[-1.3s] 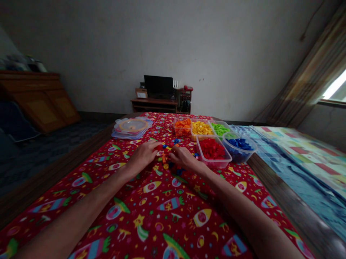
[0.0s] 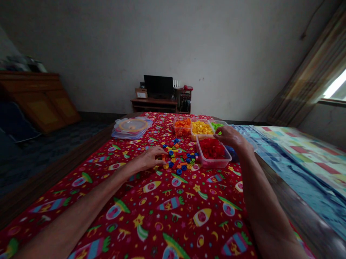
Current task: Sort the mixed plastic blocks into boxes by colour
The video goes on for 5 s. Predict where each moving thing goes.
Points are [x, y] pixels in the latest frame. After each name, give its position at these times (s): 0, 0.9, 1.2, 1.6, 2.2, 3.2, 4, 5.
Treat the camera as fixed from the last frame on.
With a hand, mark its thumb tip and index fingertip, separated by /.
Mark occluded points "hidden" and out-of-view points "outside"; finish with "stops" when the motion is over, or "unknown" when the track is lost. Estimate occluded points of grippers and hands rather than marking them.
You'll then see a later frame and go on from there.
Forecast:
orange plastic block: [164, 160] [162, 147] [163, 152] [165, 151] hidden hidden hidden hidden
left hand: [165, 161]/[168, 156] [163, 148]/[163, 146] [163, 151]/[163, 150] [163, 153]/[164, 151] [165, 151]/[164, 147] [162, 147]/[163, 143] [166, 155]/[168, 153] [167, 155]/[170, 152]
right hand: [217, 135]/[215, 135] [177, 160]/[173, 158] [181, 157]/[176, 157] [169, 155]/[170, 156] [174, 150]/[168, 149] [169, 142]/[173, 145] [182, 136]/[180, 139] [180, 166]/[177, 167]

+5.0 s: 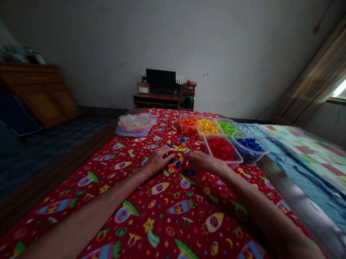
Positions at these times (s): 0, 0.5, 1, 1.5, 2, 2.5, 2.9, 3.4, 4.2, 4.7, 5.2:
left hand: [174, 155]/[177, 152] [174, 160]/[176, 159] [172, 166]/[175, 167] [179, 157]/[178, 149] [180, 152]/[181, 153] [157, 143]/[159, 147] [158, 145]/[160, 148] [156, 146]/[158, 140] [170, 151]/[174, 147] [170, 153]/[173, 154] [170, 165]/[172, 164]
right hand: [188, 167]/[184, 167] [188, 164]/[185, 164] [196, 143]/[192, 143] [185, 150]/[181, 149] [181, 161]/[179, 162] [188, 118]/[187, 116] [189, 120]/[189, 124] [169, 151]/[172, 149] [186, 151]/[185, 152] [185, 152]/[184, 153] [180, 152]/[179, 153]

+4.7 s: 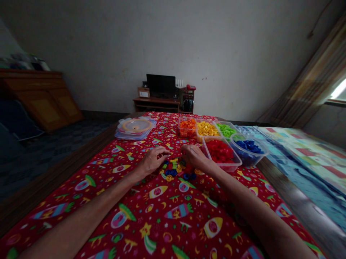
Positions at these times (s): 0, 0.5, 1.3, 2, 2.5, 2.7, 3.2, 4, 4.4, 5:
left hand: [169, 156]/[171, 157] [168, 168]/[171, 167] [168, 155]/[167, 157] [181, 176]/[182, 172] [170, 158]/[171, 158] [167, 153]/[166, 153] [172, 157]/[171, 158] [182, 170]/[186, 165] [182, 177]/[189, 171] [172, 161]/[176, 152]
right hand: [183, 155]/[183, 156] [179, 155]/[178, 156] [178, 151]/[179, 151] [204, 142]/[203, 147] [192, 156]/[191, 158] [192, 157]/[191, 159] [185, 151]/[182, 154] [222, 136]/[221, 139] [207, 142]/[203, 145] [192, 157]/[183, 154]

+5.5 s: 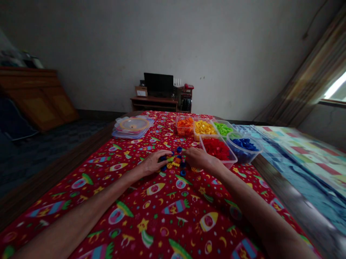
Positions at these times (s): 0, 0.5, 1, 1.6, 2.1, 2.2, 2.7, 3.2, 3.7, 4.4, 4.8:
left hand: [171, 161]/[173, 155] [168, 159]/[168, 159] [167, 158]/[168, 159] [166, 156]/[169, 156] [165, 156]/[169, 156] [165, 156]/[169, 156] [166, 156]/[169, 156] [165, 156]/[168, 156] [163, 155]/[166, 153] stops
right hand: [187, 159]/[181, 156] [185, 154]/[183, 156] [186, 165]/[184, 163] [195, 138]/[190, 137] [186, 115]/[184, 111] [186, 115]/[185, 113] [194, 157]/[193, 161] [186, 128]/[186, 132] [173, 134]/[174, 137] [173, 158]/[173, 158] [177, 156]/[177, 157]

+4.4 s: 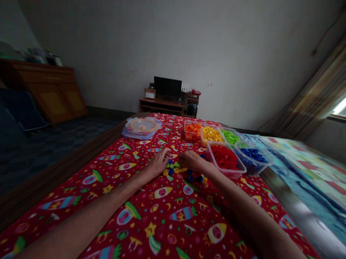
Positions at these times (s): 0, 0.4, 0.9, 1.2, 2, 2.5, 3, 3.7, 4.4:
left hand: [169, 157]/[171, 154] [169, 157]/[172, 155] [169, 157]/[172, 156] [169, 157]/[172, 157] [170, 157]/[172, 157] [170, 157]/[172, 158] [169, 158]/[173, 159] [169, 158]/[173, 161] [169, 157]/[174, 155]
right hand: [180, 162]/[180, 162] [184, 160]/[184, 161] [192, 161]/[183, 161] [190, 161]/[187, 164] [185, 155]/[183, 154] [184, 155]/[183, 153] [185, 155]/[183, 154] [194, 149]/[192, 149] [229, 133]/[224, 135]

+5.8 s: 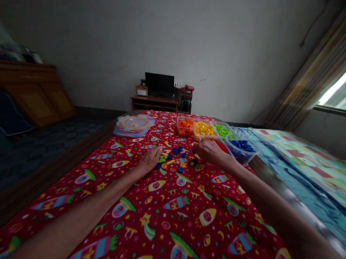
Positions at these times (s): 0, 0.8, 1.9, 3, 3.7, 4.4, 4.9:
yellow plastic peg block: [170, 162] [170, 162] hidden [172, 147] hidden hidden hidden
left hand: [163, 148]/[166, 149] [159, 151]/[164, 145] [166, 157]/[168, 152] [165, 146]/[166, 144] [160, 144]/[163, 147] [151, 158]/[152, 158] [158, 162]/[158, 162]
right hand: [200, 150]/[198, 152] [184, 165]/[182, 167] [173, 162]/[173, 163] [173, 152]/[174, 153] [201, 120]/[199, 125] [173, 162]/[167, 165] [176, 153]/[178, 158]

